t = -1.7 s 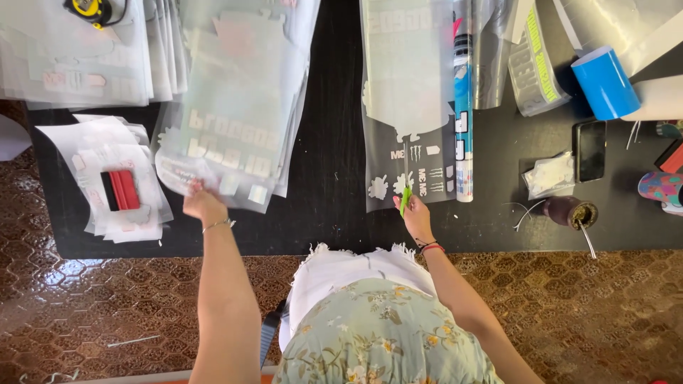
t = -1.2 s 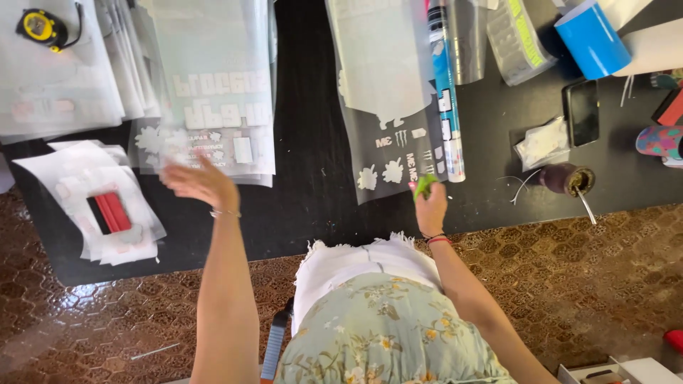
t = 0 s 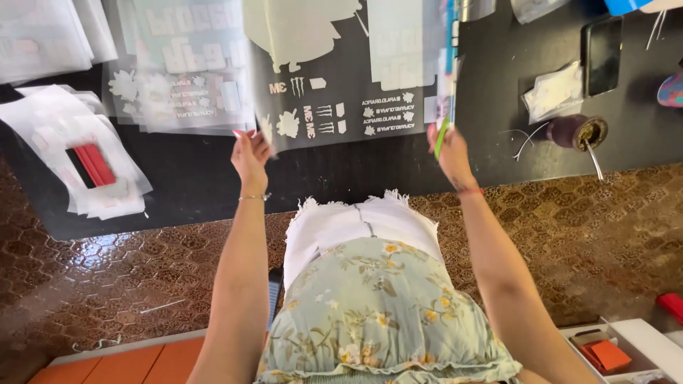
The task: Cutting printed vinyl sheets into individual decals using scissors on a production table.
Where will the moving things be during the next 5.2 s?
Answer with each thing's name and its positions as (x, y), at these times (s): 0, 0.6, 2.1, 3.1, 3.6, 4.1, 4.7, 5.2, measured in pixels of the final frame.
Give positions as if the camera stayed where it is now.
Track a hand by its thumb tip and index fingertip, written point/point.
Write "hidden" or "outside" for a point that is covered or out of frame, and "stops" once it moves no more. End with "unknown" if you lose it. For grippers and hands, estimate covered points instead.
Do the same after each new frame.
green-handled scissors: (442, 132) (361, 178) (362, 63) outside outside outside (405, 123) (380, 122)
roll of printed vinyl: (357, 66) (359, 88) (372, 44) outside outside outside outside (414, 3)
vinyl decal sheet with 3M logos: hidden hidden hidden hidden hidden (305, 60) (279, 38) (186, 8)
left hand: (239, 130)/(253, 132) (306, 128)/(316, 134) (329, 138)/(333, 152) (326, 150)/(331, 164) (327, 151)/(333, 169) (317, 165)/(295, 151) (218, 121)/(221, 102) (172, 120)/(157, 108)
right hand: (424, 132)/(431, 137) (362, 177)/(354, 203) (352, 54)/(348, 85) outside/(345, 32) outside outside (386, 131)/(394, 136) (365, 135)/(381, 141)

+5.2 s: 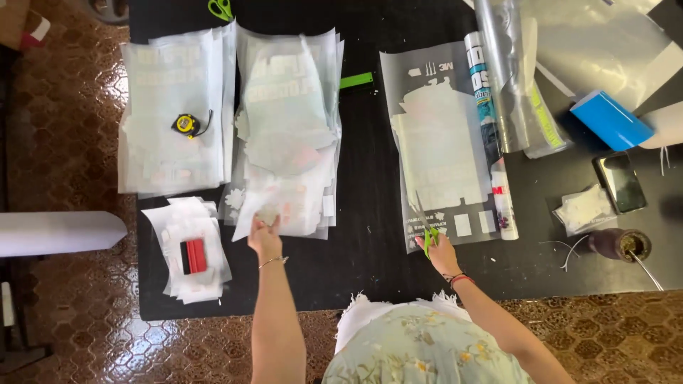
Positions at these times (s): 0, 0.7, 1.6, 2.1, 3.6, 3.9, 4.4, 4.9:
green-handled scissors: (427, 228) (478, 228) (486, 211) (438, 267) (418, 205) (413, 180) (406, 159) (406, 160)
roll of printed vinyl: (448, 144) (449, 151) (394, 181) (425, 184) (431, 174) (432, 164) (432, 150) (435, 156)
vinyl decal sheet with 3M logos: (286, 149) (279, 182) stops
left hand: (264, 220)/(254, 212) (408, 238)/(410, 239) (328, 233)/(329, 236) (362, 224)/(365, 227) (399, 230)/(402, 242) (400, 231)/(403, 244) (392, 229)/(396, 242) (394, 234)/(399, 246)
right hand: (414, 238)/(428, 244) (469, 239)/(482, 235) (471, 227)/(488, 223) (433, 271)/(434, 291) (411, 204)/(414, 225) (405, 179)/(409, 201) (400, 157)/(403, 179) (400, 160)/(405, 181)

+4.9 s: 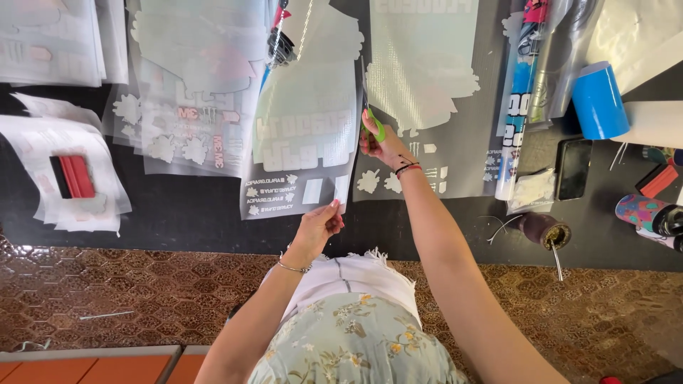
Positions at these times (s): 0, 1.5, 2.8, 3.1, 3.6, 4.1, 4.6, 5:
green-handled scissors: (369, 112) (361, 99) (414, 148) (430, 211) (436, 218) (420, 230) (432, 233) (404, 237)
roll of printed vinyl: (406, 107) (415, 103) (453, 83) (453, 83) (453, 83) (453, 83) (442, 102) (399, 131)
vinyl decal sheet with lettering: hidden hidden (293, 136) (250, 261) (226, 90) (201, 50) (213, 84) (213, 84)
left hand: (337, 200)/(339, 214) (335, 207)/(340, 219) (264, 228)/(261, 223) (212, 248)/(230, 234) (54, 35)/(75, 56) (178, 127)/(173, 132) (370, 185)/(363, 186) (305, 154)/(304, 156)
right hand: (362, 111)/(362, 138) (356, 90)/(349, 118) (397, 145)/(405, 144) (416, 210)/(422, 214) (420, 219)/(424, 223) (404, 234)/(409, 246) (416, 231)/(416, 245) (402, 233)/(387, 253)

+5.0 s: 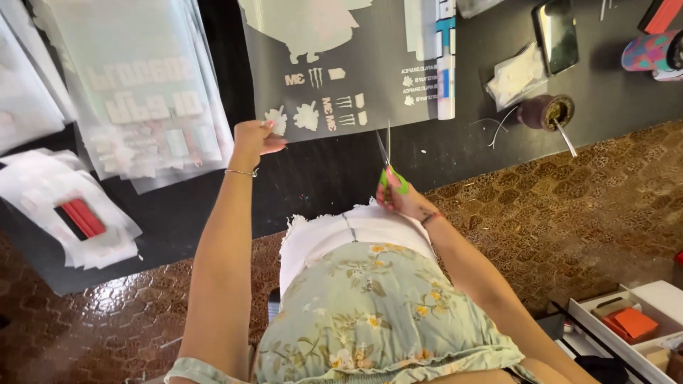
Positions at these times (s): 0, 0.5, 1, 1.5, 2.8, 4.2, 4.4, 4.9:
green-handled scissors: (388, 167) (366, 161) (362, 151) (354, 93) (366, 82) (402, 180) (422, 177) (409, 133)
roll of printed vinyl: (347, 64) (341, 73) (337, 70) (344, 67) (405, 4) (409, 65) (392, 71) (295, 103)
vinyl decal sheet with 3M logos: hidden hidden hidden hidden (275, 52) (147, 120) stops
left hand: (270, 124)/(272, 127) (257, 144)/(270, 142) (343, 130)/(345, 140) (331, 149)/(336, 163) (262, 155)/(260, 163) (376, 130)/(359, 134) (338, 113)/(341, 114) (206, 160)/(210, 161)
right hand: (384, 164)/(378, 190) (357, 164)/(363, 184) (355, 146)/(355, 170) (347, 92)/(347, 117) (347, 91)/(363, 94) (389, 185)/(394, 197) (400, 184)/(416, 187) (394, 144)/(412, 142)

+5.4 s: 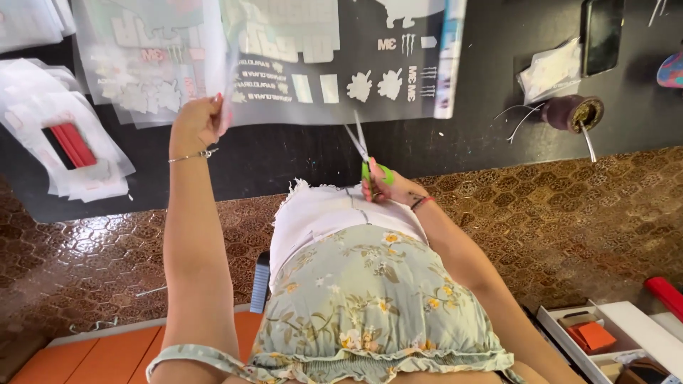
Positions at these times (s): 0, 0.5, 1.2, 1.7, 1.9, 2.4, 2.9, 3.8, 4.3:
green-handled scissors: (367, 159) (352, 146) (348, 148) (347, 125) (348, 102) (345, 45) outside outside outside
roll of printed vinyl: (336, 62) (346, 61) (361, 54) (362, 47) (364, 47) (362, 36) (369, 13) outside outside
left hand: (217, 97)/(222, 98) (189, 94)/(180, 112) (328, 106)/(332, 117) (326, 112)/(331, 125) (324, 116)/(328, 127) (320, 121)/(325, 134) (316, 122)/(317, 142) (315, 133)/(319, 152) (306, 153)/(297, 183)
right hand: (370, 156)/(365, 189) (345, 148)/(347, 170) (338, 144)/(340, 170) (340, 116)/(336, 144) (341, 99)/(339, 128) (335, 39)/(340, 75) outside/(328, 23) outside outside

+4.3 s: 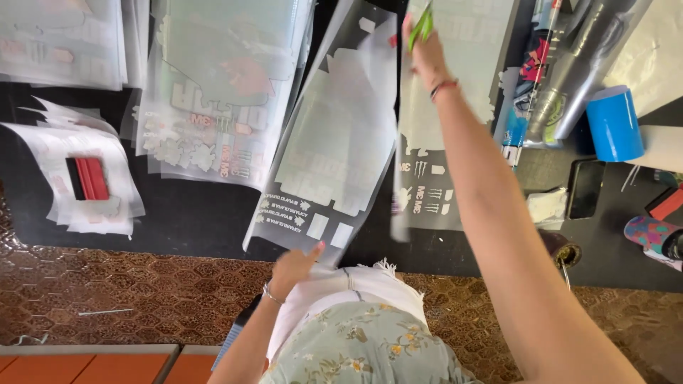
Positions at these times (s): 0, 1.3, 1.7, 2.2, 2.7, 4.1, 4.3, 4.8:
green-handled scissors: (423, 23) (376, 206) (466, 240) (481, 228) (385, 277) (364, 257) (370, 251) (382, 198)
roll of printed vinyl: (470, 112) (448, 124) (446, 137) (382, 174) (398, 189) (395, 185) (394, 178) (402, 170)
vinyl decal sheet with lettering: (331, 139) (218, 75) stops
left hand: (322, 242)/(306, 270) (247, 73)/(248, 61) (368, 178)/(366, 184) (276, 167)/(270, 168) (279, 204)/(282, 205) (346, 210)/(352, 218) (353, 213)/(352, 223) (346, 222)/(347, 236)
right hand: (406, 20)/(405, 36) (364, 214)/(376, 213) (450, 233)/(465, 238) (463, 228)/(477, 233) (385, 276)/(381, 300) (356, 255)/(354, 275) (362, 244)/(357, 264) (378, 193)/(367, 214)

